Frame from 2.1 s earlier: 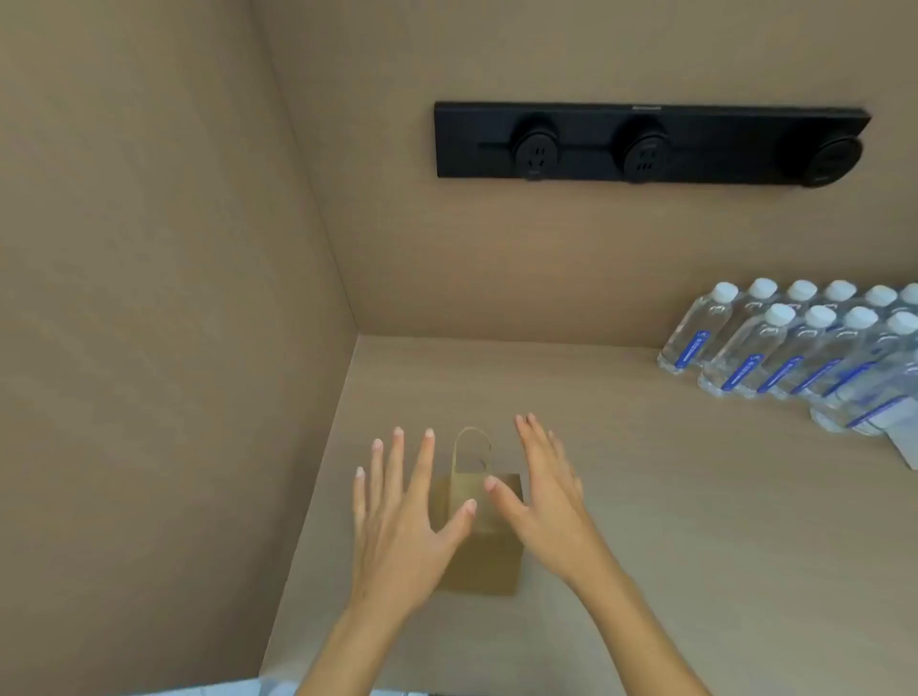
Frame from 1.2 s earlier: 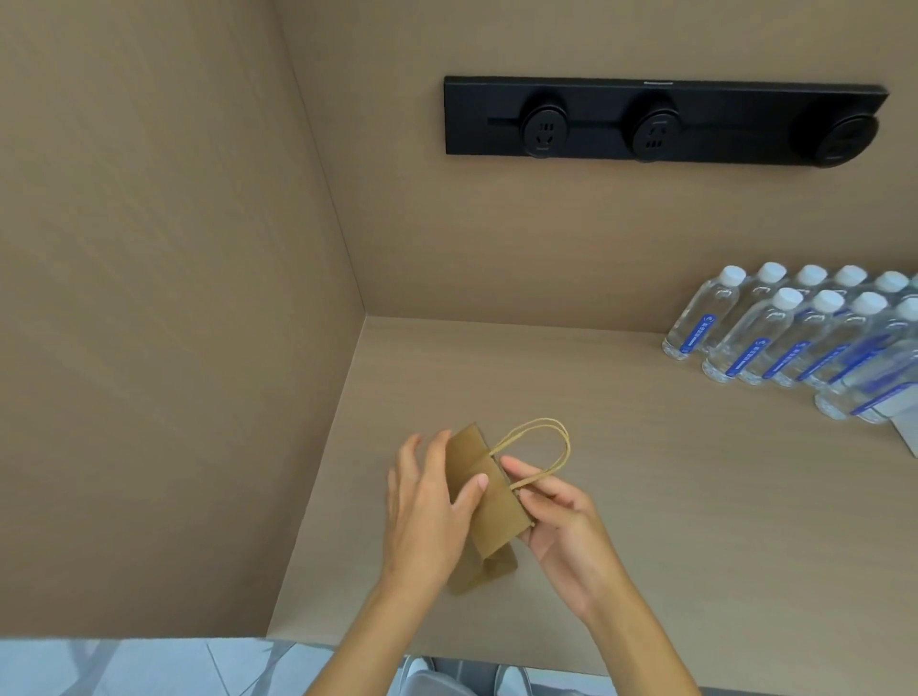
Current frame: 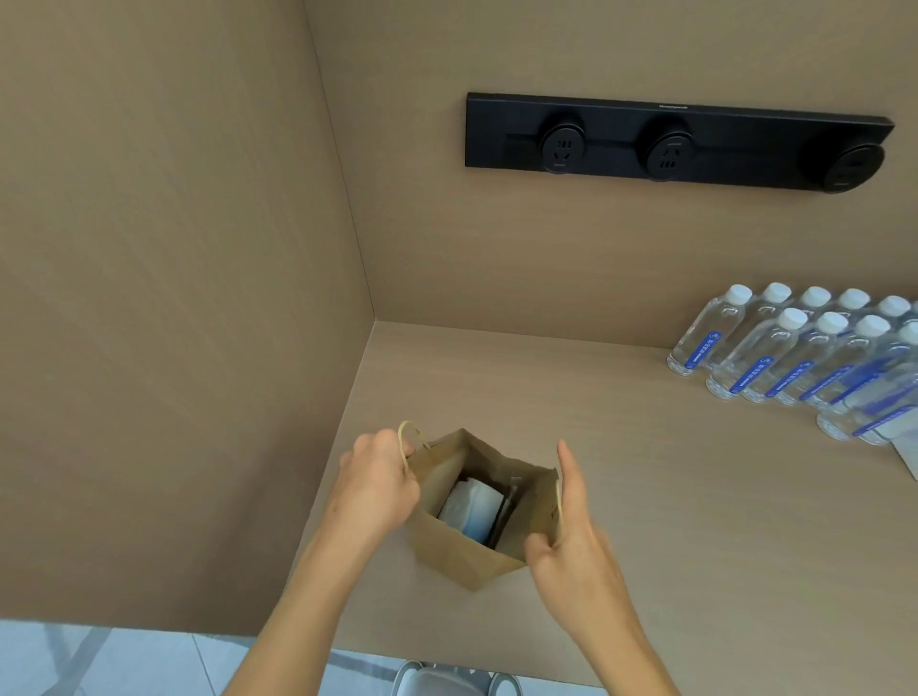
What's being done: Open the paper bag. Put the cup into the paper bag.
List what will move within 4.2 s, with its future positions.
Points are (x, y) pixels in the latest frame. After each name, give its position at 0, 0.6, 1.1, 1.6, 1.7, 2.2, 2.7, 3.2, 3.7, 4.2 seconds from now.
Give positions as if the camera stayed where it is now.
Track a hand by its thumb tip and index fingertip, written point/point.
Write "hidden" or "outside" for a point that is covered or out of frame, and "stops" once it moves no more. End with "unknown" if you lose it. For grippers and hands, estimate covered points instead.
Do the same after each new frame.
brown paper bag: (480, 514) (475, 530) (482, 550) (494, 551) (500, 548) (524, 547) (509, 520) (512, 537) (513, 516) (510, 514)
white and blue packet: (470, 509) (470, 509) (470, 509) (470, 509) (470, 509) (494, 556) (470, 533) (481, 534) hidden hidden
left hand: (391, 467)/(392, 477) (415, 466)/(440, 475) (441, 529)/(428, 517) (435, 563)/(447, 485) (435, 554)/(447, 481) (460, 548)/(472, 483) (444, 539)/(453, 471) (447, 541)/(462, 476) (450, 538)/(466, 472) (444, 525)/(467, 465)
right hand: (541, 540)/(556, 440) (528, 534)/(515, 532) (528, 550)/(530, 538) (560, 550)/(549, 554) (575, 589)/(568, 600) (528, 567)/(538, 551) (509, 564)/(510, 567) (522, 590)/(523, 592) (503, 560)/(498, 550) (489, 547)/(482, 538)

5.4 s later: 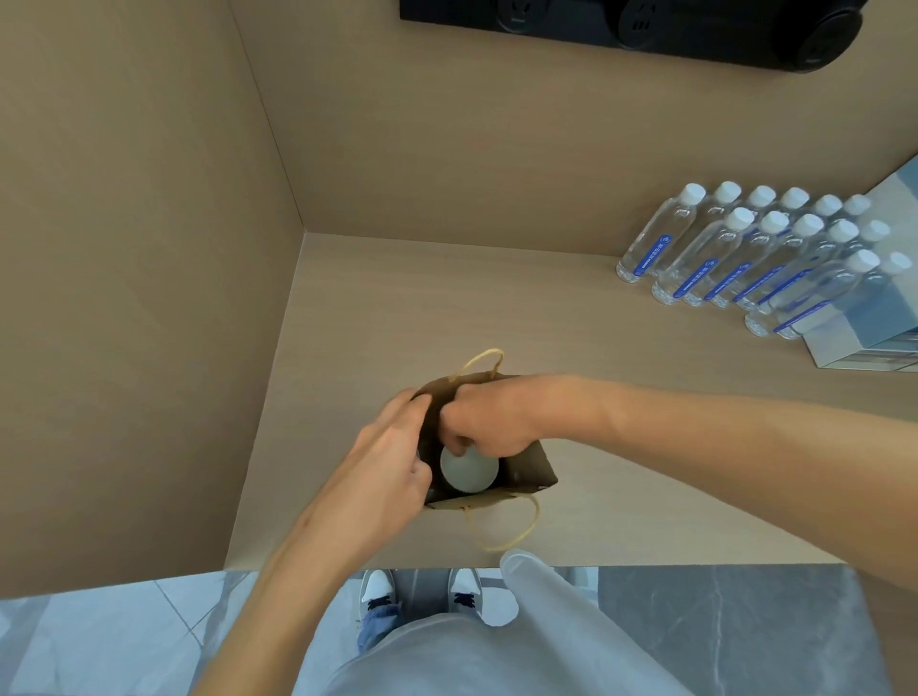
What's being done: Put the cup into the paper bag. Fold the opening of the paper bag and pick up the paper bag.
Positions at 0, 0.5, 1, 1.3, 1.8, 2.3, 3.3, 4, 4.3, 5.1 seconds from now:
brown paper bag: (483, 445) (490, 458) (490, 451) (486, 450) (491, 449) (485, 448) (482, 449) (481, 440) (479, 457) (473, 467)
white paper cup: (469, 468) (471, 482) (476, 475) (479, 470) (473, 469) (445, 466) (466, 457) (466, 457) hidden hidden
thin dark stick: hidden hidden hidden (496, 461) (474, 466) (456, 469) (478, 469) (478, 469) hidden hidden
left hand: (406, 452)/(427, 384) (410, 466)/(414, 391) (415, 469)/(416, 395) (417, 469)/(422, 396) (413, 463)/(422, 393) (412, 461)/(425, 393) (362, 476)/(390, 380) (455, 483)/(433, 419) (441, 447)/(430, 408) (441, 460)/(447, 435)
right hand: (477, 434)/(467, 449) (517, 498)/(522, 499) (492, 501)/(499, 496) (517, 430)/(527, 430) (505, 450)/(512, 458) (489, 453)/(477, 450) (629, 404)/(599, 357) (514, 468)/(512, 388) (531, 443)/(512, 414) (510, 463)/(516, 422)

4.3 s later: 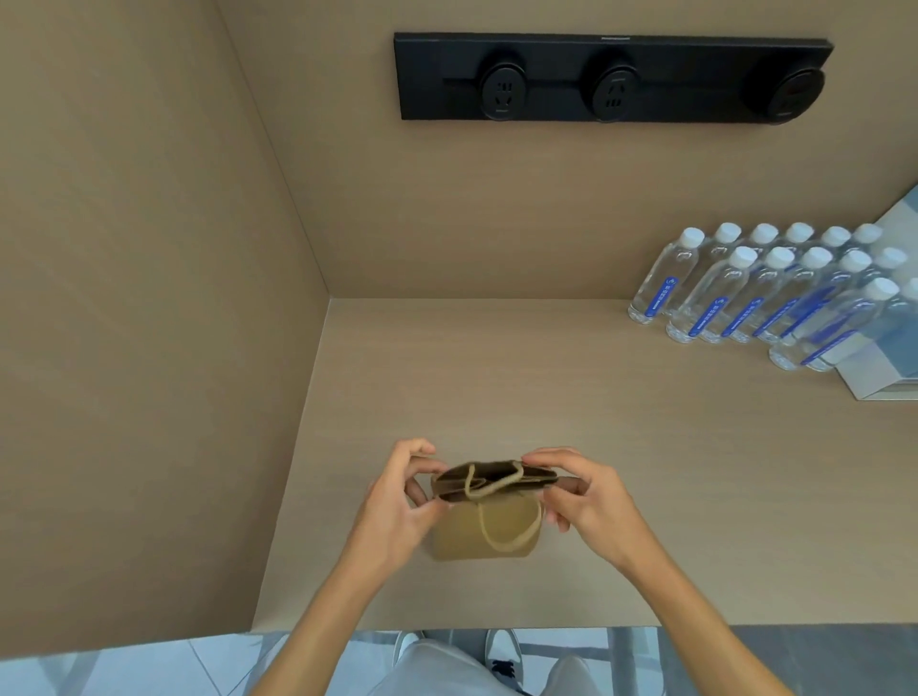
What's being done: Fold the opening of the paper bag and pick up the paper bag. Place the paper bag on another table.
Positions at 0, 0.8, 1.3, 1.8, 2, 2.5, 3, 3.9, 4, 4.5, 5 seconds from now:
brown paper bag: (489, 509) (486, 519) (478, 520) (683, 590) outside outside outside outside outside outside outside
left hand: (453, 499)/(440, 461) (455, 513)/(458, 487) (445, 505)/(419, 516) (635, 541)/(638, 548) (853, 635)/(850, 636) outside outside outside outside outside outside
right hand: (543, 493)/(520, 464) (524, 515)/(528, 472) (524, 508)/(522, 510) (734, 609)/(743, 623) outside outside outside outside outside outside outside

